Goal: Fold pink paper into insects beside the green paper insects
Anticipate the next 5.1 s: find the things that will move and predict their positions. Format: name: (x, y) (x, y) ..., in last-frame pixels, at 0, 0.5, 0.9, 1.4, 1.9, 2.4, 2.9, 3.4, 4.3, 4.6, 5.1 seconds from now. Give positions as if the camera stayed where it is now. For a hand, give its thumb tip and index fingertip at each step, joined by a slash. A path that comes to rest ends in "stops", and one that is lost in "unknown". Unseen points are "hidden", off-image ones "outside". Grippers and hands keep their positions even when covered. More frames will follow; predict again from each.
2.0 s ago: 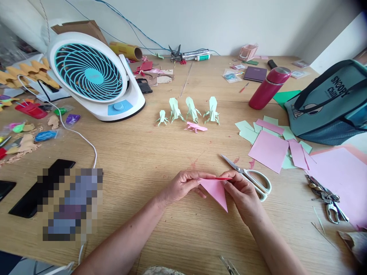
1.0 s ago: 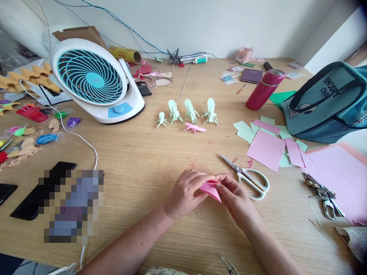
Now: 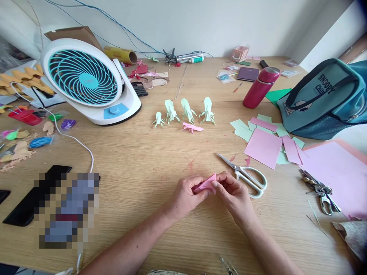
left hand: (213, 190)/(209, 192) (213, 190)/(204, 197) (212, 191)/(202, 197) (214, 192)/(205, 197) (213, 186)/(208, 191) (213, 186)/(208, 191) (212, 187)/(209, 190) (211, 186)/(210, 187) (211, 185)/(207, 190) stops

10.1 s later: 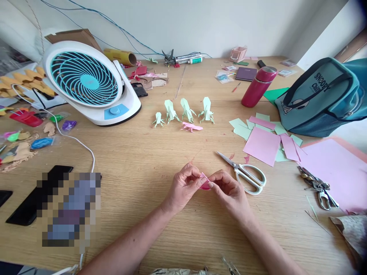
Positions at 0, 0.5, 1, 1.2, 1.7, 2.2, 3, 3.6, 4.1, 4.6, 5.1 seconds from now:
folded pink paper: (206, 183) (206, 182) (206, 183) (206, 181) (208, 183) (206, 182) (204, 181) (203, 182) (202, 182) (199, 178) (202, 181)

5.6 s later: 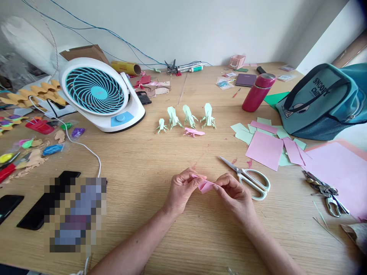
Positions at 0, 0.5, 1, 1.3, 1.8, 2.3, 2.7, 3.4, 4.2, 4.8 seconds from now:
left hand: (204, 178)/(205, 181) (204, 178)/(205, 182) (204, 178)/(205, 182) (208, 181)/(207, 185) (211, 183)/(209, 190) (212, 184)/(209, 190) (212, 186)/(209, 187) (205, 185)/(203, 190) (204, 186)/(204, 189) (209, 188)/(208, 188)

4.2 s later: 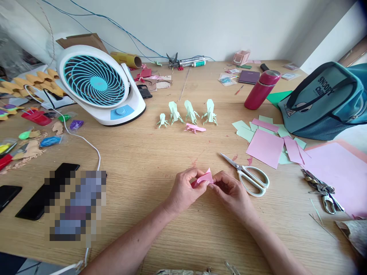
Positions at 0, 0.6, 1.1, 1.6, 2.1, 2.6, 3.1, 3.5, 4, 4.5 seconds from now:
folded pink paper: (205, 178) (207, 179) (213, 172) (215, 172) (215, 174) (215, 177) (215, 177) (214, 178) (212, 179) (210, 180)
left hand: (205, 181)/(204, 184) (210, 183)/(208, 183) (211, 179)/(208, 182) (212, 181)/(210, 183) (209, 179)/(203, 184) (212, 182)/(206, 186) (213, 182)/(206, 185) (210, 180)/(204, 184) (212, 183)/(205, 186) (212, 183)/(205, 186)
right hand: (209, 185)/(211, 187) (216, 180)/(215, 182) (219, 177)/(215, 177) (219, 177)/(217, 177) (217, 180)/(218, 179) (212, 184)/(219, 188) (212, 184)/(219, 189) (212, 184)/(217, 190) (216, 181)/(217, 185) (214, 183)/(215, 187)

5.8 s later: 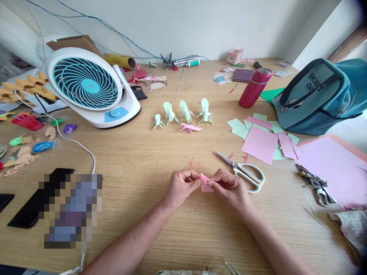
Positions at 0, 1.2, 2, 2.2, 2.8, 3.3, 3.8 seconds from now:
left hand: (208, 181)/(205, 183) (206, 180)/(204, 183) (204, 179)/(202, 182) (204, 178)/(201, 182) (203, 175)/(197, 182) (209, 183)/(204, 188) (206, 184)/(200, 193)

